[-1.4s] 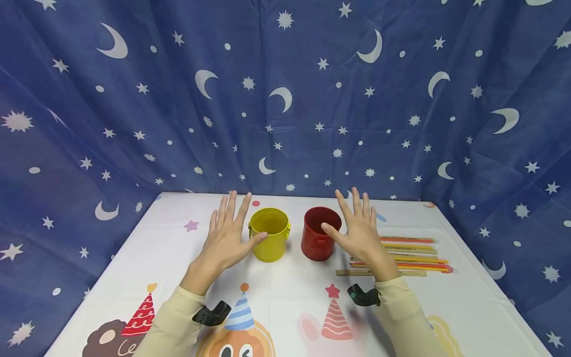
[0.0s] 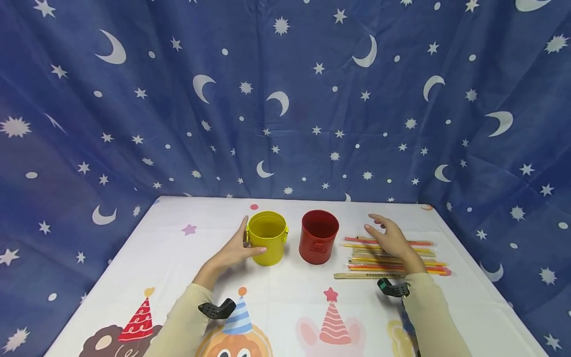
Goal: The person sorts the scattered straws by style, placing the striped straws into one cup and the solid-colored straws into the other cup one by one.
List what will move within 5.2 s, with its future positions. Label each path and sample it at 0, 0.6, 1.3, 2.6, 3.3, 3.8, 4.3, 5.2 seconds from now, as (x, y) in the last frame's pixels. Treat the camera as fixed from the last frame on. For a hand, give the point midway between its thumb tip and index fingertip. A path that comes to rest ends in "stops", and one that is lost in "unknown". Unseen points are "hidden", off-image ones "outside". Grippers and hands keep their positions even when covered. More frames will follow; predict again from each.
brown paper-wrapped straw: (389, 251) (389, 251) (389, 251) (387, 250) (387, 249) (387, 226) (382, 214) (360, 183)
left hand: (257, 231) (263, 241) (262, 241) unknown
right hand: (366, 220) (378, 235) (380, 243) (379, 241) (377, 240) (379, 223) (376, 209) (356, 177)

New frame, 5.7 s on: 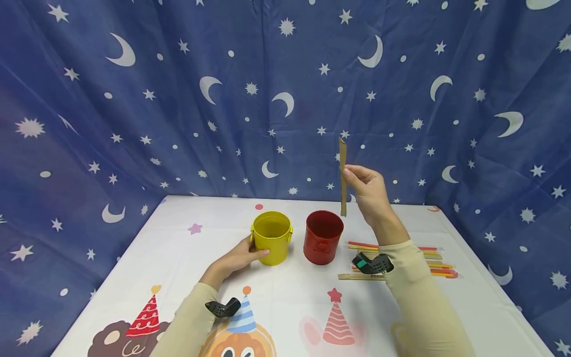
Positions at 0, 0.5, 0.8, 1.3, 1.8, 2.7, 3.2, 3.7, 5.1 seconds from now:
brown paper-wrapped straw: (344, 178) (317, 170) (295, 171) (269, 196) (261, 204) (250, 217) stops
right hand: (342, 171) (317, 163) (294, 165) (267, 189) (258, 202) (267, 203) (285, 205) (316, 209) (378, 215)

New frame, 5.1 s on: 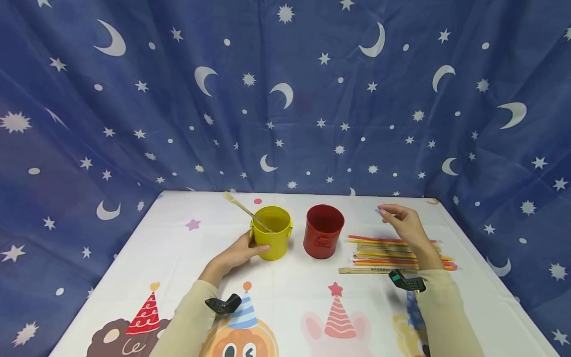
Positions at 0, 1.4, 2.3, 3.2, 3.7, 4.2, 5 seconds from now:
brown paper-wrapped straw: (398, 247) (398, 247) (397, 248) (389, 226) (377, 215) (373, 202) (329, 170)
right hand: (378, 209) (381, 245) (381, 246) (376, 221) (370, 210) (369, 194) (328, 159)

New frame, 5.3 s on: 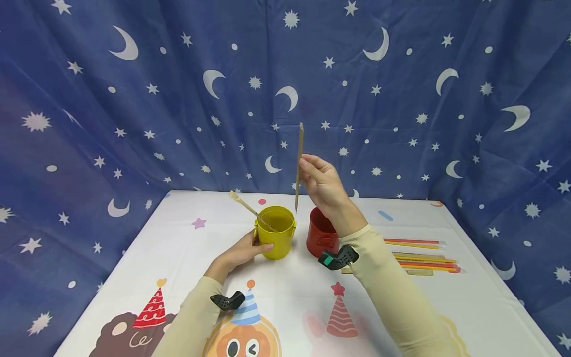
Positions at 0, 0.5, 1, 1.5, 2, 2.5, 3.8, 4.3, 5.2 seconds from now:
brown paper-wrapped straw: (299, 169) (266, 192) (262, 199) (256, 210) stops
right hand: (300, 162) (262, 185) (258, 196) (259, 193) (268, 196) (299, 209) (372, 237) (381, 250) (384, 251)

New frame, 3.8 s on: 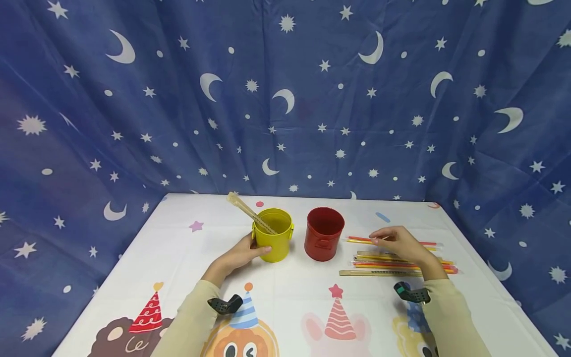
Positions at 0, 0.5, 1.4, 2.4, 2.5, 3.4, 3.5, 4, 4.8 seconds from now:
brown paper-wrapped straw: (401, 258) (401, 258) (398, 254) (388, 222) (387, 222) (366, 203) (363, 199) (337, 187) (300, 191)
right hand: (369, 238) (378, 251) (381, 252) (382, 220) (380, 220) (362, 196) (359, 192) (338, 180) (300, 181)

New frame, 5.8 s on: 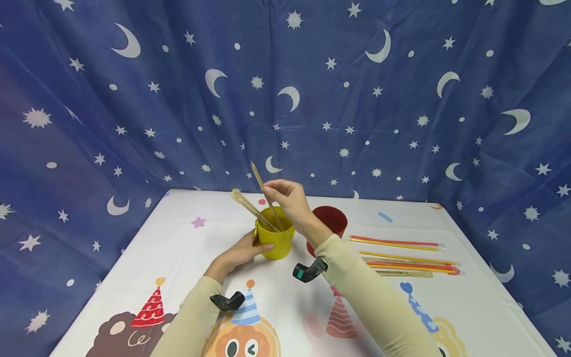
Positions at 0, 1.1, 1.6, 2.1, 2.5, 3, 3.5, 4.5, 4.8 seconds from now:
brown paper-wrapped straw: (267, 196) (257, 210) stops
right hand: (264, 189) (247, 211) (257, 205) (285, 214) (313, 221) (342, 229) (358, 235) (383, 253) (384, 256)

